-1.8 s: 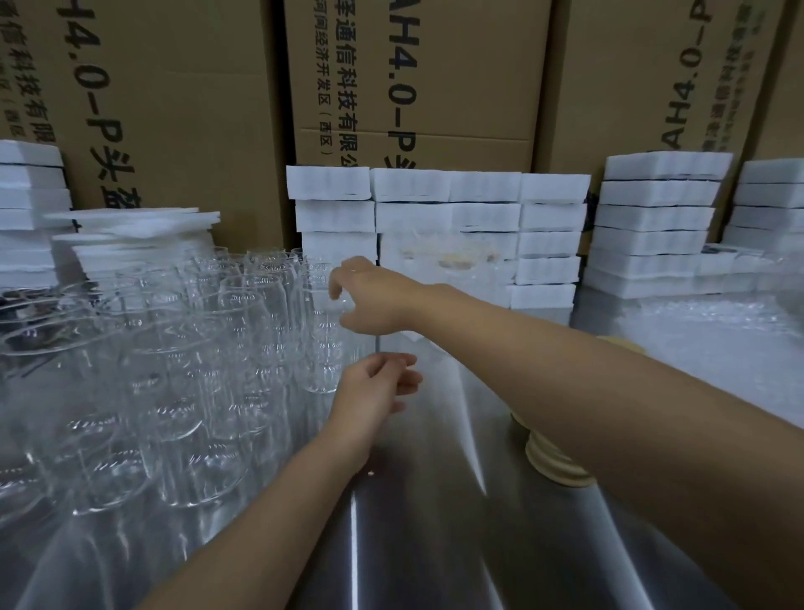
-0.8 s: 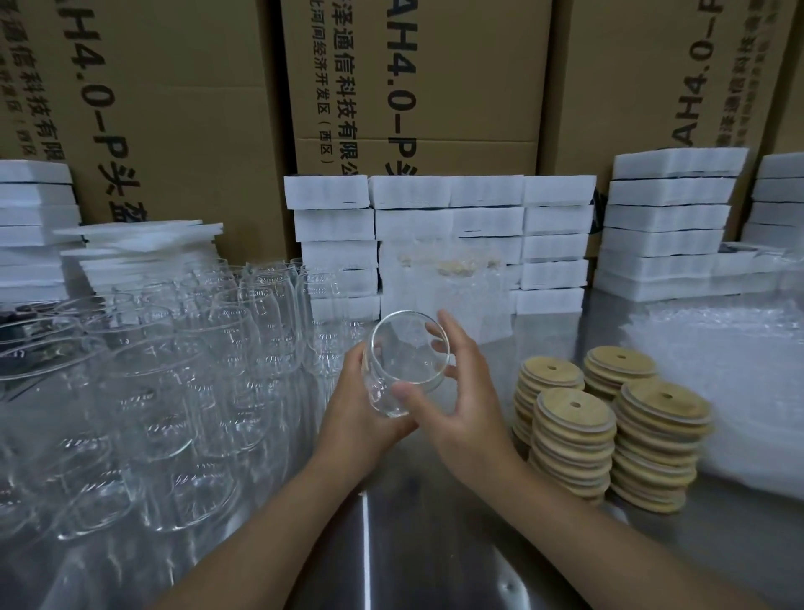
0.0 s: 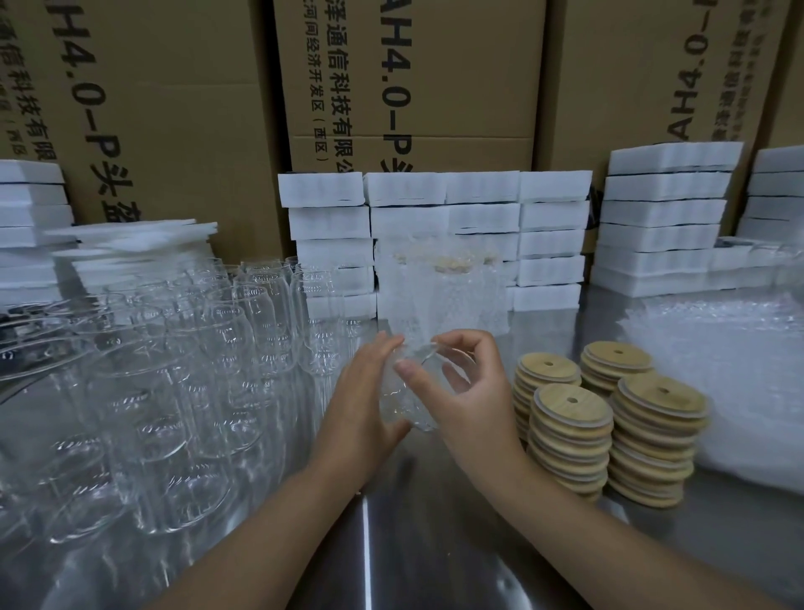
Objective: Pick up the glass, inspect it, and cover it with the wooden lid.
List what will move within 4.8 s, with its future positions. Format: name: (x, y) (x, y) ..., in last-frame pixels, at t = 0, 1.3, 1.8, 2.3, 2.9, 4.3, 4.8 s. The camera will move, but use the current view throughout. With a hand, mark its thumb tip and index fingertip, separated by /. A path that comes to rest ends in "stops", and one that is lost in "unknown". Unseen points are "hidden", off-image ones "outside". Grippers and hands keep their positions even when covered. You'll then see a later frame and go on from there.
clear drinking glass: (415, 381) (404, 375) (394, 369) (423, 373) (423, 375) (436, 368) (438, 371)
left hand: (415, 417)/(406, 344) (423, 384)/(385, 347) (351, 333)/(427, 355) (388, 348)/(456, 393) (390, 351)/(454, 392) (428, 383)/(422, 353) (455, 406)/(430, 345)
right hand: (397, 371)/(433, 343) (417, 366)/(437, 315) (373, 399)/(409, 326) (395, 380)/(436, 331) (435, 346)/(443, 331) (454, 331)/(465, 301) (438, 344)/(468, 307)

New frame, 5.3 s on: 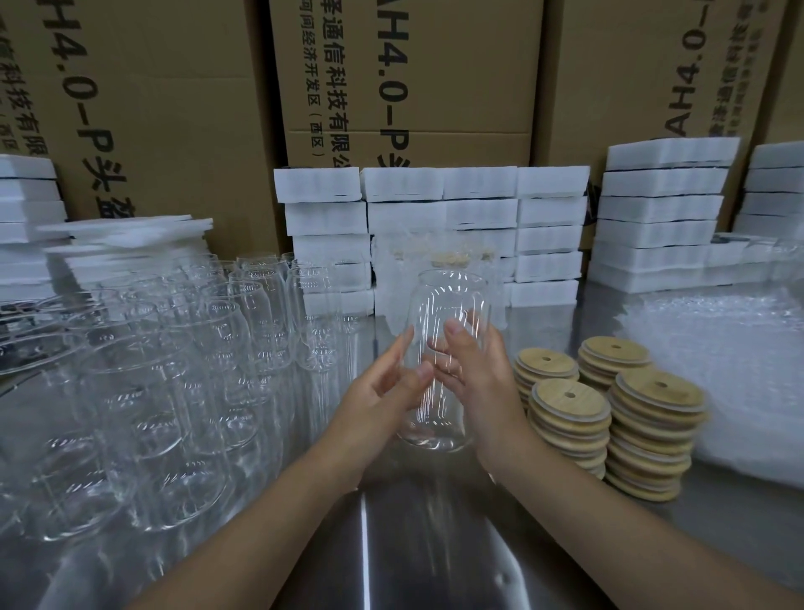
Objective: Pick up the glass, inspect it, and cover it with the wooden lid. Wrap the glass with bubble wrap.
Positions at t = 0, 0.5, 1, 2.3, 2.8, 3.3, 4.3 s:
clear drinking glass: (442, 360) (445, 364) (429, 367) (404, 369) (426, 379) (424, 381) (415, 381)
round wooden lid: (545, 362) (545, 362) (545, 362) (530, 290) (471, 285) (431, 306) (419, 302)
left hand: (431, 371)/(417, 320) (407, 331)/(442, 333) (435, 368)/(429, 338) (435, 382)/(378, 325) (451, 414)/(404, 330) (449, 412)/(404, 332) (441, 397)/(400, 338)
right hand: (443, 329)/(448, 309) (464, 318)/(432, 319) (422, 338)/(455, 294) (508, 288)/(501, 272) (473, 269)/(501, 285) (435, 303)/(426, 294) (623, 256)/(617, 245)

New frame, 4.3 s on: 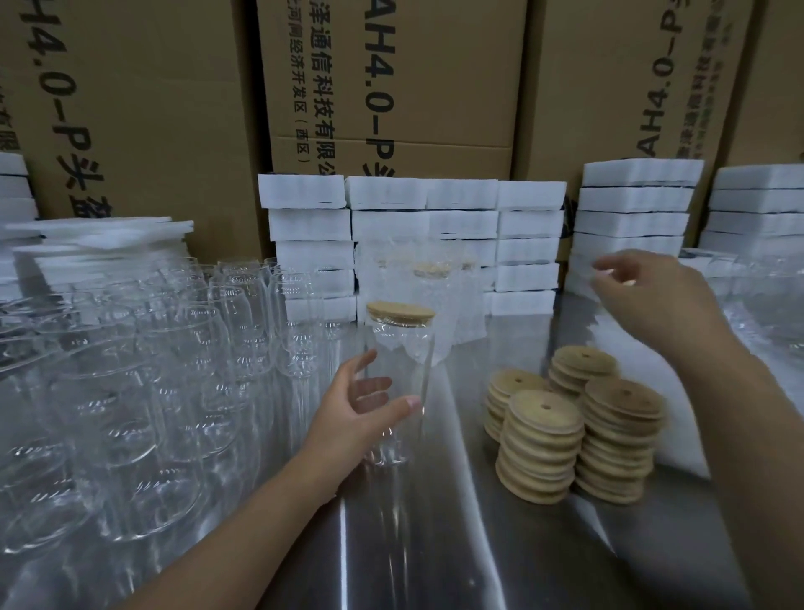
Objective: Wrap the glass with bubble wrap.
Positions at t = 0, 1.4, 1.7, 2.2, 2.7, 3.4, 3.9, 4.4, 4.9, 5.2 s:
clear drinking glass: (394, 387) (327, 342) (331, 344) (334, 345) (338, 347) (349, 347) (348, 356) (386, 359) (411, 342) (412, 341)
round wooden lid: (400, 311) (309, 265) (314, 266) (304, 267) (309, 269) (309, 265) (329, 274) (395, 292) (453, 291) (459, 290)
bubble wrap bag: (703, 302) (412, 439) (421, 401) (420, 397) (420, 394) (422, 410) (416, 421) (397, 429) (401, 409) (397, 402)
left hand: (419, 404)/(381, 345) (367, 352)/(302, 305) (373, 356)/(308, 305) (365, 349)/(320, 317) (376, 352)/(316, 314) (373, 354)/(342, 317) (384, 360)/(325, 318) (415, 390)/(357, 318) (387, 360)/(335, 313) (350, 365)/(366, 370)
right hand: (592, 271)/(587, 260) (398, 405)/(381, 403) (377, 459)/(396, 453) (361, 461)/(382, 452) (368, 461)/(384, 452) (379, 421)/(383, 445) (406, 384)/(395, 399) (362, 378)/(390, 333) (381, 357)/(433, 333) (383, 357)/(437, 331)

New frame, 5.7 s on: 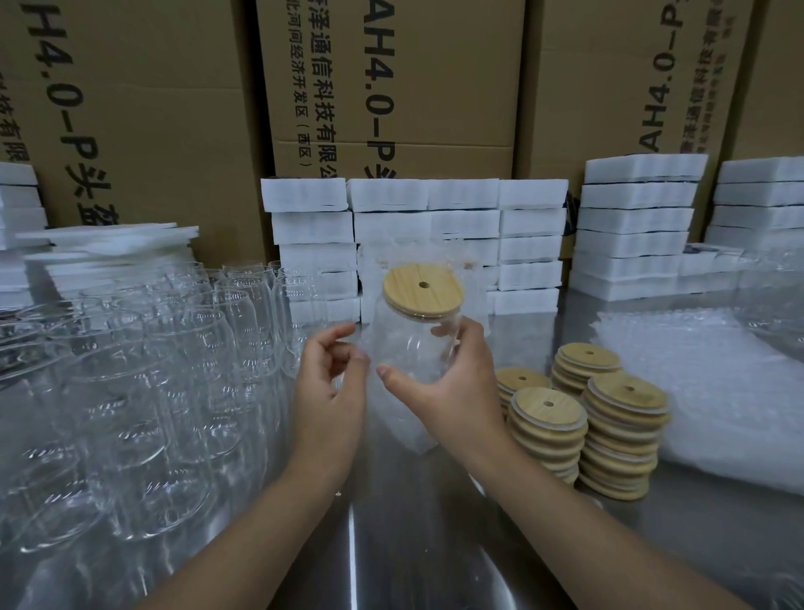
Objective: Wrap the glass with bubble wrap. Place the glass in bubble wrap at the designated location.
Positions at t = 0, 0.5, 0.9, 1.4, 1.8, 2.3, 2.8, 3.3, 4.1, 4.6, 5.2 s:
clear drinking glass: (415, 346) (404, 348) (350, 353) (367, 367) (413, 366) (397, 336) (511, 315) (501, 319) (482, 318) stops
round wooden lid: (423, 288) (422, 286) (326, 301) (353, 317) (419, 306) (413, 268) (512, 263) (500, 272) (485, 270) stops
bubble wrap bag: (404, 384) (401, 381) (388, 394) (381, 386) (414, 349) (394, 320) (510, 307) (501, 310) (482, 310) (473, 309) (473, 309)
left hand: (361, 349)/(356, 323) (442, 415)/(348, 314) (408, 371)/(330, 315) (398, 359)/(312, 299) (457, 441)/(395, 343) (432, 397)/(340, 309) (441, 465)/(429, 367) (441, 474)/(438, 376) (439, 468)/(437, 376) (440, 470)/(440, 380) (436, 467)/(444, 409)
right hand: (377, 370)/(435, 324) (368, 371)/(419, 330) (399, 350)/(400, 318) (341, 424)/(388, 326) (376, 366)/(439, 302) (365, 304)/(427, 256) (486, 283)/(532, 268) (487, 292)/(511, 262) (469, 277)/(499, 281) (420, 243)/(431, 228) (315, 320)/(303, 280)

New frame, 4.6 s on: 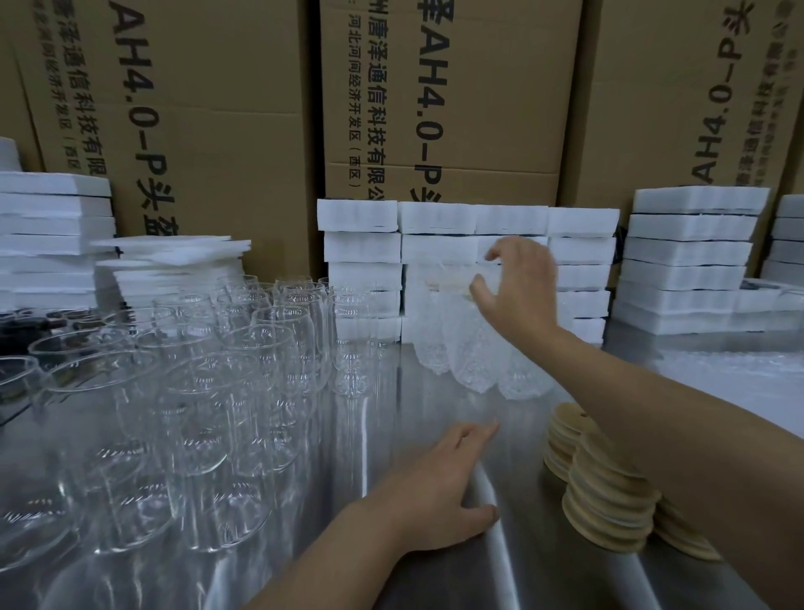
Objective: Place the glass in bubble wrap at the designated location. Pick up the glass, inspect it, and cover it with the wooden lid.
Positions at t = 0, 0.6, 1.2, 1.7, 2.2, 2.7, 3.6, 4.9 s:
clear drinking glass: (352, 343) (355, 344) (423, 353) (430, 400) (460, 400) (462, 408) (445, 397) (439, 398)
left hand: (501, 508)/(500, 412) (498, 504)/(504, 443) (444, 409)/(366, 367) (445, 430)/(397, 383) (488, 447)/(411, 356) (487, 462)/(410, 356) (489, 456)/(409, 369) (402, 364)/(469, 406)
right hand: (480, 271)/(492, 256) (370, 341)/(359, 300) (408, 378)/(414, 371) (418, 440)/(460, 353) (433, 427)/(484, 359) (447, 410)/(498, 377) (493, 389)/(474, 358) (422, 435)/(453, 366)

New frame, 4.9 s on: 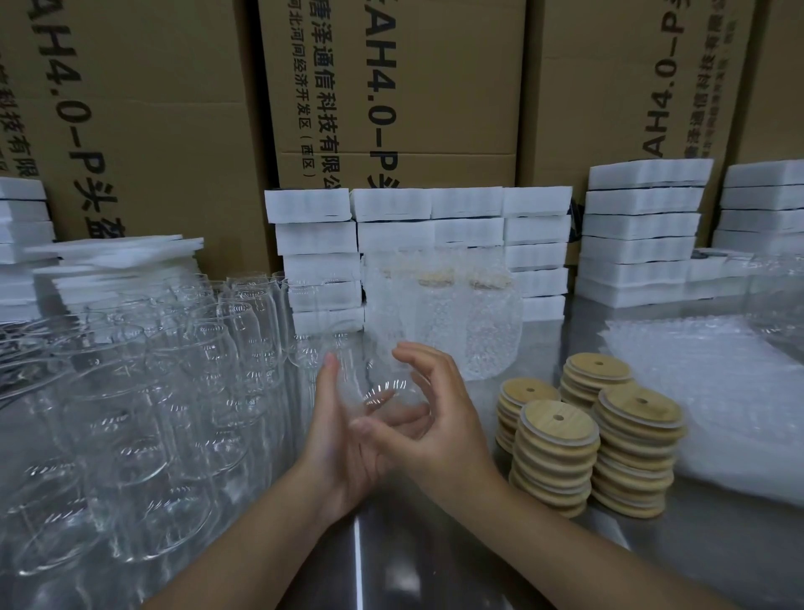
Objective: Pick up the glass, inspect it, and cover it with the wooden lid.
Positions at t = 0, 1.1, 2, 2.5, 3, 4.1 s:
clear drinking glass: (381, 384) (397, 389) (392, 377) (418, 380) (423, 396) (413, 406)
left hand: (340, 352)/(415, 390) (369, 360)/(442, 401) (426, 394)/(391, 359) (398, 382)/(404, 363) (440, 400)/(408, 354) (416, 377)/(424, 361)
right hand: (351, 422)/(385, 350) (410, 360)/(418, 350) (414, 367)/(417, 328) (426, 344)/(442, 314) (427, 359)/(452, 331) (405, 356)/(428, 329)

